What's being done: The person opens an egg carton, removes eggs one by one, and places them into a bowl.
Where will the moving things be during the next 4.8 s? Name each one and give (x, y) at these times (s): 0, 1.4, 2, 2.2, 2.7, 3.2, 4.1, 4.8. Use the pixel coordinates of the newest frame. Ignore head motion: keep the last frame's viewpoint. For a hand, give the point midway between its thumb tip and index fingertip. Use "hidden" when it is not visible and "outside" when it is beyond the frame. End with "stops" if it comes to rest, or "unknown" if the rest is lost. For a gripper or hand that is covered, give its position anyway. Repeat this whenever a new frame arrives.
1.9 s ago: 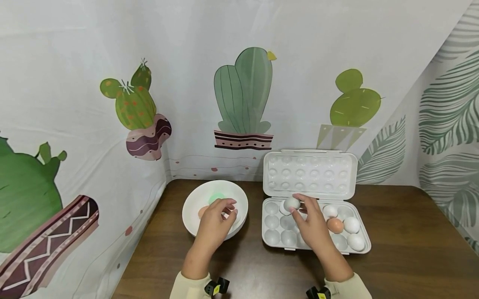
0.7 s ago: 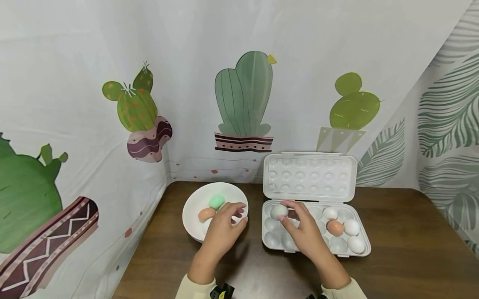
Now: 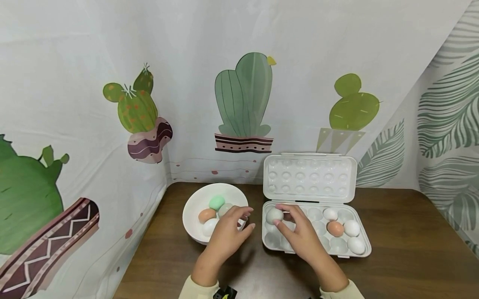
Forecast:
grey-green egg: (275, 216) (267, 222) (265, 223) (264, 223) (263, 223) (258, 221) (237, 213) (225, 211)
left hand: (248, 217) (258, 222) (261, 222) (261, 223) (260, 223) (255, 221) (235, 211) (223, 210)
right hand: (270, 213) (261, 219) (259, 221) (258, 222) (258, 222) (259, 221) (268, 216) (271, 214)

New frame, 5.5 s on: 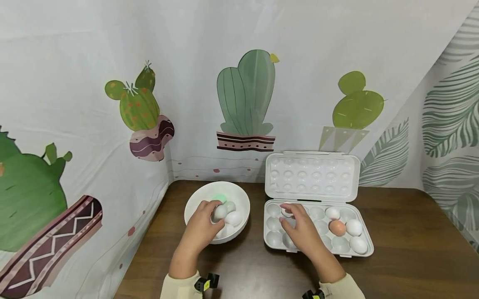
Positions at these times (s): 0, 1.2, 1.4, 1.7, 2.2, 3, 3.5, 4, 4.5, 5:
grey-green egg: (220, 213) (217, 222) (216, 222) (214, 223) (215, 226) (216, 226) (216, 227) (217, 226) hidden hidden
left hand: (217, 211) (213, 220) (212, 222) (210, 224) (210, 225) (211, 227) (213, 227) (213, 223) (216, 214) (220, 213)

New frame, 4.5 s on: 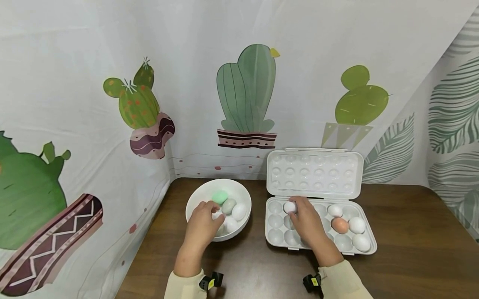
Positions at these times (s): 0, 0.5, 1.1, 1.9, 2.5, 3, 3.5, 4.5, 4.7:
white egg: (290, 207) (290, 206) (290, 205) (288, 202) (284, 201) (279, 204) (274, 207) (264, 215) (263, 216)
left hand: (216, 212) (220, 211) (225, 210) (232, 208) (239, 207) (243, 209) (251, 212) (259, 215) (259, 216)
right hand: (284, 205) (284, 204) (285, 202) (282, 200) (278, 200) (273, 202) (268, 206) (258, 213) (257, 214)

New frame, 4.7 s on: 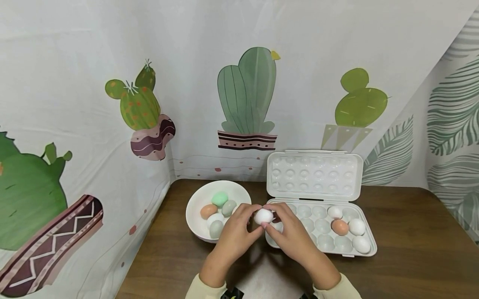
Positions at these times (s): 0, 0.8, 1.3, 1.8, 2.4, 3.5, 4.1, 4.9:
white egg: (263, 217) (261, 218) (259, 217) (254, 214) (249, 212) (236, 208) (238, 211) (239, 214)
left hand: (259, 217) (258, 218) (257, 217) (251, 214) (246, 212) (233, 207) (234, 211) (234, 213)
right hand: (257, 215) (255, 217) (256, 215) (257, 214) (258, 213) (269, 208) (276, 204) (293, 206)

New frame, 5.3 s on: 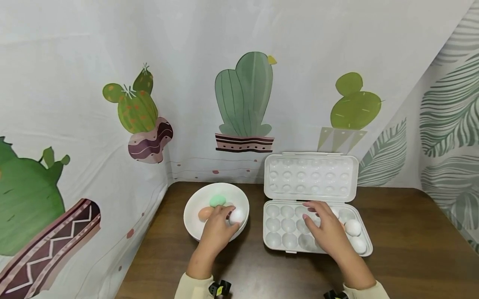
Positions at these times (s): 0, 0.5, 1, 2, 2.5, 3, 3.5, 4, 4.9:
right hand: (298, 209) (310, 210) (320, 208) (327, 214) (327, 217) stops

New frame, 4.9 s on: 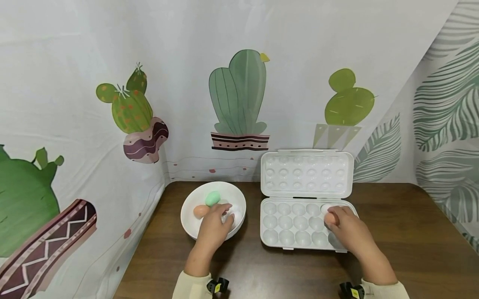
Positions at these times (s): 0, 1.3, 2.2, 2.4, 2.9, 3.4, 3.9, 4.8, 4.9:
brown egg: (330, 218) (313, 212) (305, 214) (302, 215) (294, 219) (289, 222) (283, 228) (280, 231) (280, 231)
left hand: (228, 210) (239, 208) (251, 212) (254, 213) (263, 219) (269, 224) (273, 228) stops
right hand: (322, 217) (305, 212) (298, 212) (296, 213) (288, 217) (282, 222) (276, 226) (273, 227) (272, 227)

